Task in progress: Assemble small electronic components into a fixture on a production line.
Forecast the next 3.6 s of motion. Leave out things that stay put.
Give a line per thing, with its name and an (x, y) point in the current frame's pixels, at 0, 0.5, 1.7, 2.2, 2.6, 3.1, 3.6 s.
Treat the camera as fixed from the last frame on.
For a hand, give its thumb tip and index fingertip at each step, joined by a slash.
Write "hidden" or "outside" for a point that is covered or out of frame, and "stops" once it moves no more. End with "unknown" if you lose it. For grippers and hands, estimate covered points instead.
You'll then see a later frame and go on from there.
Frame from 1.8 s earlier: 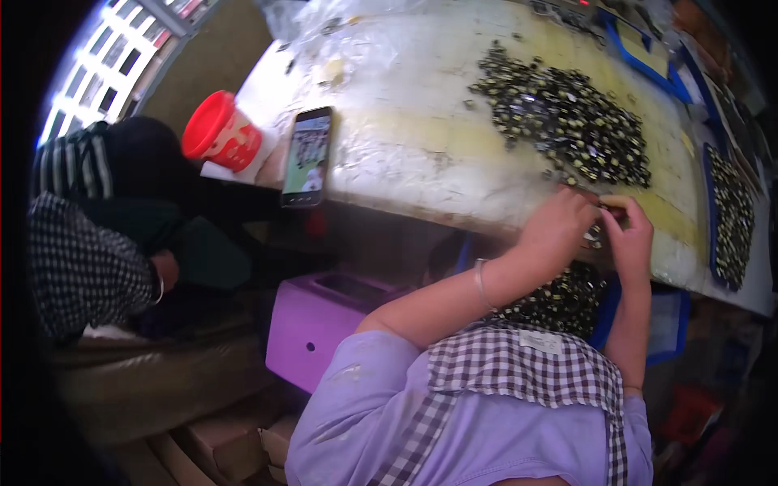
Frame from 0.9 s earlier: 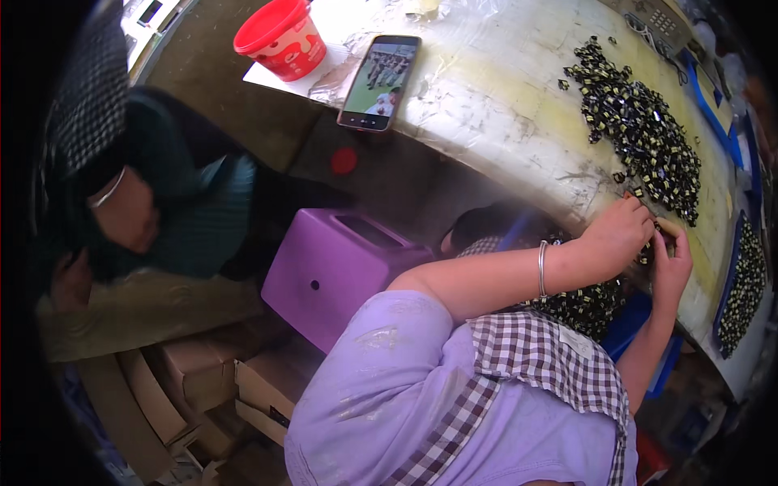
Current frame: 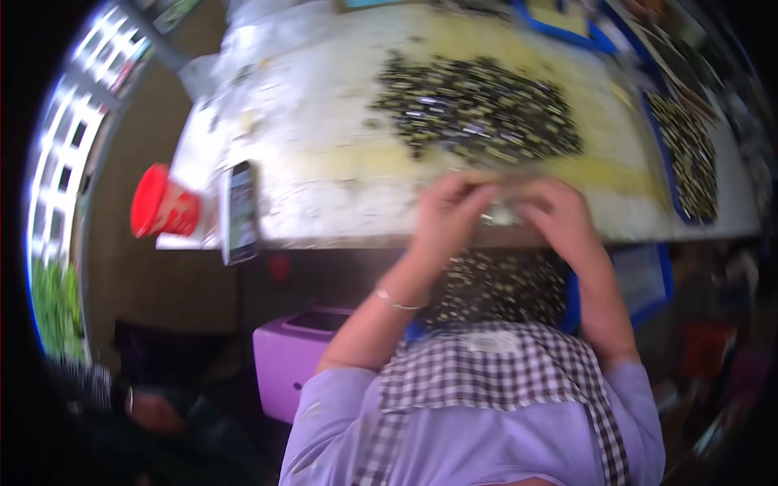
left hand: (491, 189)/(493, 178) (505, 194)/(504, 181) (491, 202)/(491, 186) (510, 205)/(504, 178) (505, 234)/(510, 221) (525, 399)/(568, 401) (520, 427)/(574, 422)

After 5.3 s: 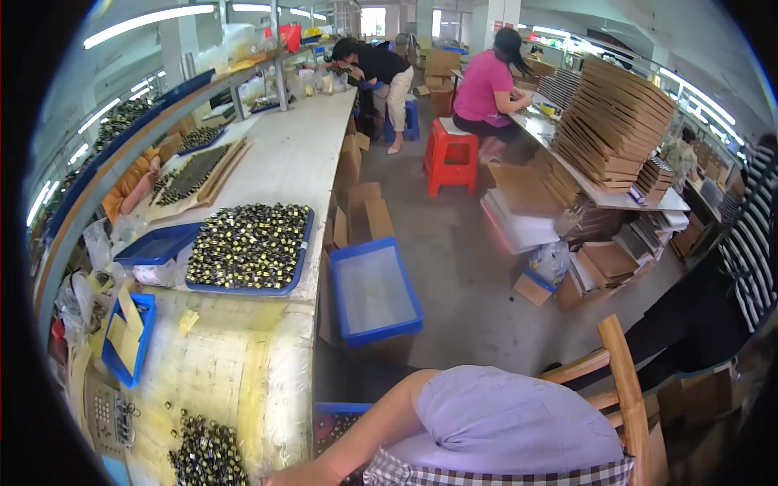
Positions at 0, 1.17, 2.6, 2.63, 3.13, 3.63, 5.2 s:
pile of black and yellow components: (207, 454) (207, 454) (207, 454) (207, 454) (207, 454) (216, 469) (216, 480)
right hand: outside outside (269, 350)/(296, 336) (269, 350)/(292, 339) (283, 393)/(289, 346) (206, 435)/(197, 401) (261, 451)/(252, 449)

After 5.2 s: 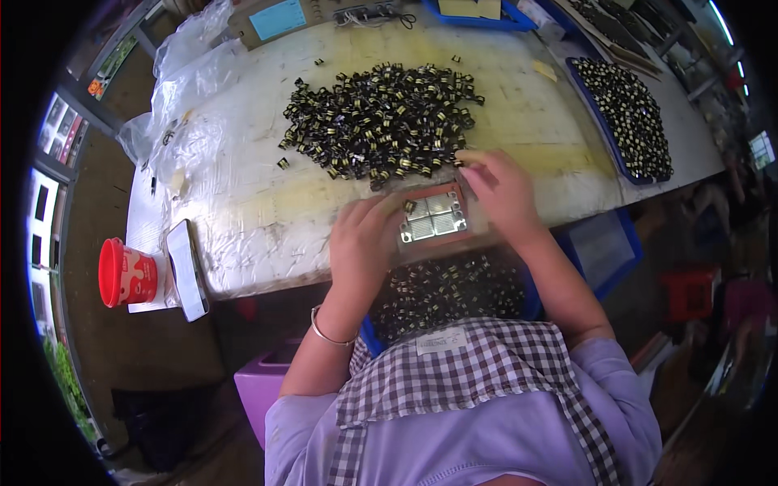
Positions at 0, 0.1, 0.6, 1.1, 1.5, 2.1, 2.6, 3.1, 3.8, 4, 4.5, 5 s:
small black and yellow component: hidden hidden (485, 157) (461, 188) (443, 195) (426, 212) hidden hidden hidden hidden hidden hidden
small black and yellow component: hidden hidden (407, 192) (407, 192) (407, 192) (408, 191) (419, 201) (423, 203) hidden hidden hidden hidden
left hand: (398, 214)/(398, 198) (396, 216)/(395, 199) (414, 210)/(415, 189) (429, 220)/(435, 206) (431, 220)/(433, 208) (409, 198)/(409, 182) (410, 206)/(408, 198) (413, 212)/(410, 203) (418, 213)/(411, 207) (417, 207)/(409, 201) (405, 196)/(404, 184) (430, 219)/(431, 210)
right hand: (466, 172)/(465, 161) (469, 169)/(470, 156) (480, 164)/(482, 148) (464, 191)/(463, 175) (446, 200)/(444, 186) (435, 216)/(431, 205) (438, 219)/(435, 208) (437, 222)/(438, 210) (442, 222)/(439, 212) (442, 220)/(438, 210) (438, 225)/(441, 213) (468, 163)/(472, 144)

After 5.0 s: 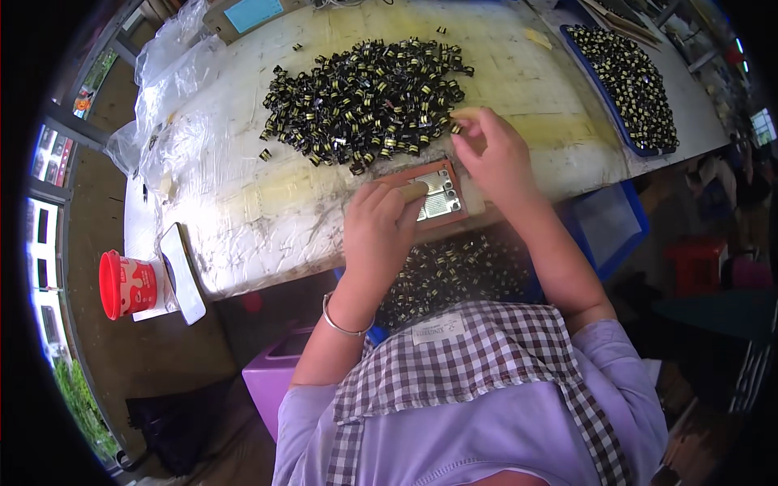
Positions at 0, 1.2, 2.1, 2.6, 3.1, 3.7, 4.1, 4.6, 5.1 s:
small black and yellow component: (455, 129) (416, 198) hidden hidden hidden hidden hidden hidden hidden
small black and yellow component: hidden hidden (430, 166) (430, 173) (418, 196) hidden hidden hidden hidden
small black and yellow component: hidden hidden hidden hidden hidden (415, 154) (453, 157) (416, 196) hidden
left hand: (419, 201)/(419, 191) (395, 173)/(395, 155) (420, 200)/(420, 189) (420, 198)/(421, 185) (396, 166)/(391, 162) (428, 200)/(432, 185) (430, 202)/(435, 184) (374, 158)/(367, 148) (394, 184)/(391, 166)
right hand: (457, 138)/(459, 118) (426, 201)/(424, 190) (438, 172)/(434, 159) (436, 178)/(433, 165) (429, 199)/(426, 190) (420, 161)/(422, 149) (452, 165)/(451, 150) (429, 198)/(422, 188) (411, 165)/(411, 155)

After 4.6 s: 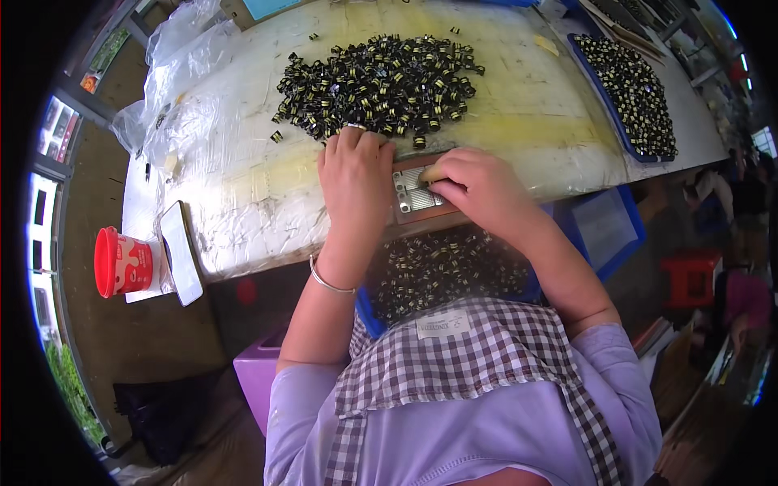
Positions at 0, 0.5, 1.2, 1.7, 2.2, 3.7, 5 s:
small black and yellow component: hidden hidden (443, 154) (433, 174) (428, 182) hidden hidden
left hand: (387, 146)/(381, 135) (406, 170)/(404, 153) (434, 189)/(434, 177) (419, 183)/(415, 174) (399, 174)/(399, 160) (417, 152)/(413, 134) (438, 191)/(447, 170)
right hand: (438, 187)/(432, 177) (423, 154)/(423, 144) (441, 164)/(443, 148) (440, 176)/(438, 163) (436, 185)/(436, 176) (442, 181)/(440, 172) (464, 119)/(470, 99)

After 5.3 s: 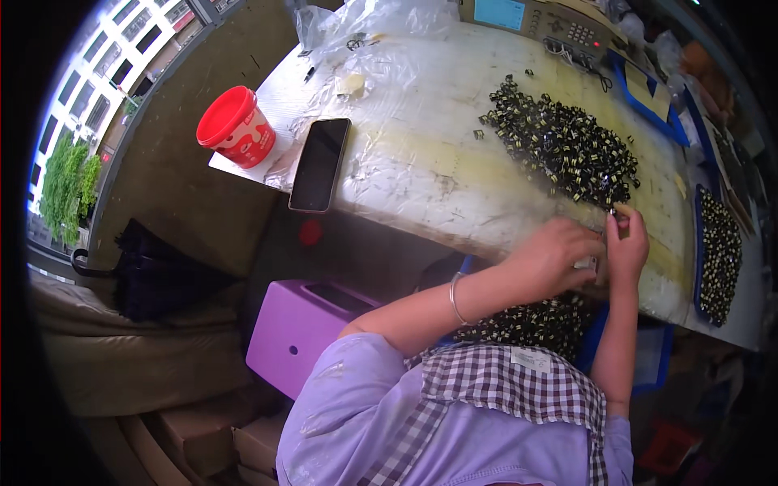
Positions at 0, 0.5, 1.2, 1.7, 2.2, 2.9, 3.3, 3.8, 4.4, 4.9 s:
pile of black and yellow components: (563, 143) (568, 145) (575, 152) stops
small black and yellow component: (613, 211) (591, 218) (585, 230) (568, 244) (570, 245) hidden hidden hidden hidden hidden
small black and yellow component: hidden hidden hidden hidden hidden (609, 204) (592, 229) (585, 237) stops
left hand: (586, 269)/(597, 246) (589, 173)/(590, 135) (576, 209)/(593, 165) (571, 215)/(586, 200) (571, 217)/(583, 205) (566, 241)/(575, 230) (571, 248)/(578, 242) stops
right hand: (612, 216)/(620, 206) (590, 225)/(597, 213) (583, 237)/(589, 226) (573, 252)/(578, 241) (574, 253)/(578, 243) (606, 207)/(615, 204) (596, 236)/(602, 227) (586, 243)/(589, 230) (582, 244)/(585, 233) (582, 246)/(583, 232)

